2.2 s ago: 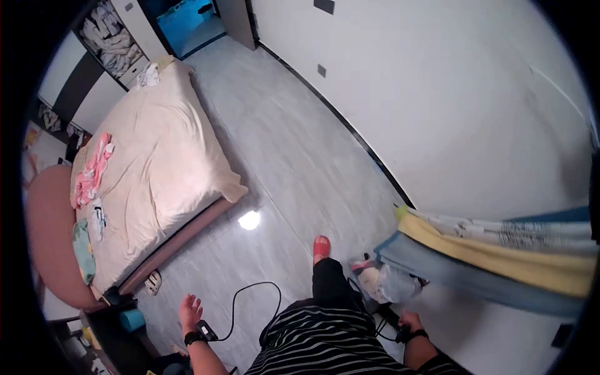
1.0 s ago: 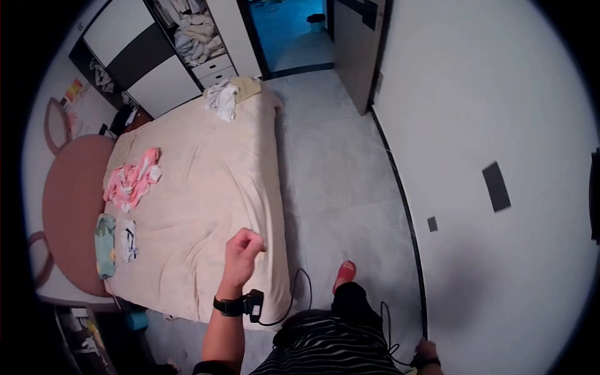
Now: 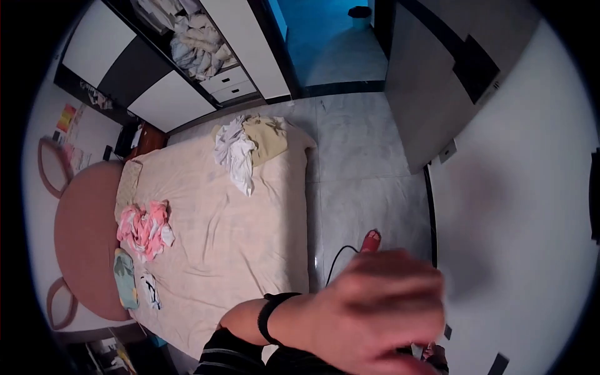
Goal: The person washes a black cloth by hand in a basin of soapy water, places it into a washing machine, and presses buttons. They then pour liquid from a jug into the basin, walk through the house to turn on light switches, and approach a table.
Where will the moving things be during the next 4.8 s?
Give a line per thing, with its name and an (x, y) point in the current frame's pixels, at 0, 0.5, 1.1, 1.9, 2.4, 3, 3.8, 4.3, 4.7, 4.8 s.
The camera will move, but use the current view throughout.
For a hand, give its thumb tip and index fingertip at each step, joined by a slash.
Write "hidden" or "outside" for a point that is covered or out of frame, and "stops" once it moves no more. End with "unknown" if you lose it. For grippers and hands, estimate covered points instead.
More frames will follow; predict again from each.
left hand: outside/(410, 330) outside/(385, 9) outside outside outside outside outside outside stops
right hand: (424, 346)/(427, 349) (458, 159)/(458, 166) (434, 172)/(430, 178) (389, 40)/(391, 45) (381, 28)/(380, 32) (372, 1)/(374, 4) outside outside stops

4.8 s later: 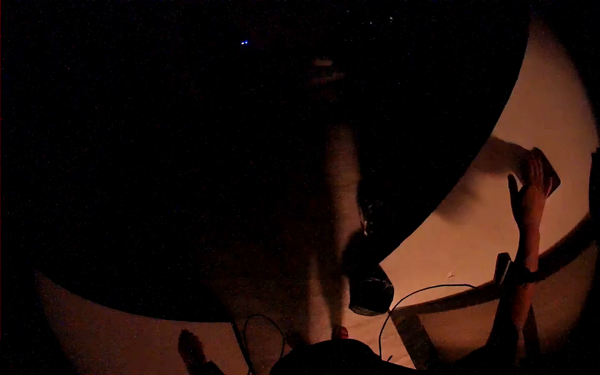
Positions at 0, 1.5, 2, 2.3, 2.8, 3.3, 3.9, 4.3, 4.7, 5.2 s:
left hand: (181, 330)/(186, 334) (200, 336)/(201, 336) (194, 326)/(198, 331) (194, 335)/(197, 336) (192, 338)/(196, 339) (192, 337)/(195, 338) (193, 337)/(195, 339) (193, 339)/(196, 340) (191, 338)/(194, 339) (186, 339)/(188, 341)
right hand: (518, 175)/(530, 152) (507, 212)/(523, 193) (511, 209)/(529, 188) (535, 193)/(550, 176) (535, 184)/(549, 169) (539, 188)/(551, 172) (524, 191)/(545, 170) (518, 199)/(537, 178) (512, 196)/(533, 173) (506, 190)/(526, 167)

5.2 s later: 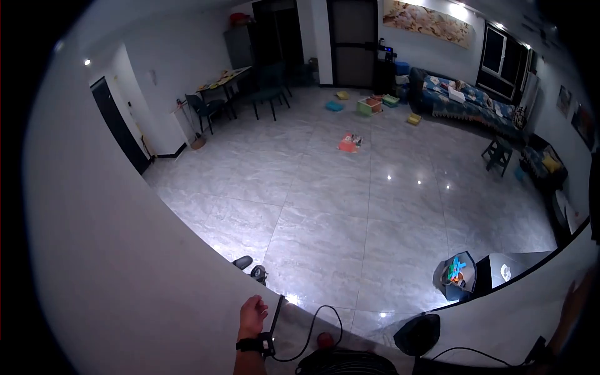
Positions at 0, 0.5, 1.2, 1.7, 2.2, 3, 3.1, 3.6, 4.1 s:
left hand: (257, 298)/(259, 300) (251, 283)/(253, 286) (279, 250)/(281, 254) (271, 219)/(274, 225) (247, 209)/(249, 213) (205, 188)/(209, 188) (210, 196)/(215, 196) (207, 174)/(208, 179) (193, 144)/(193, 148)

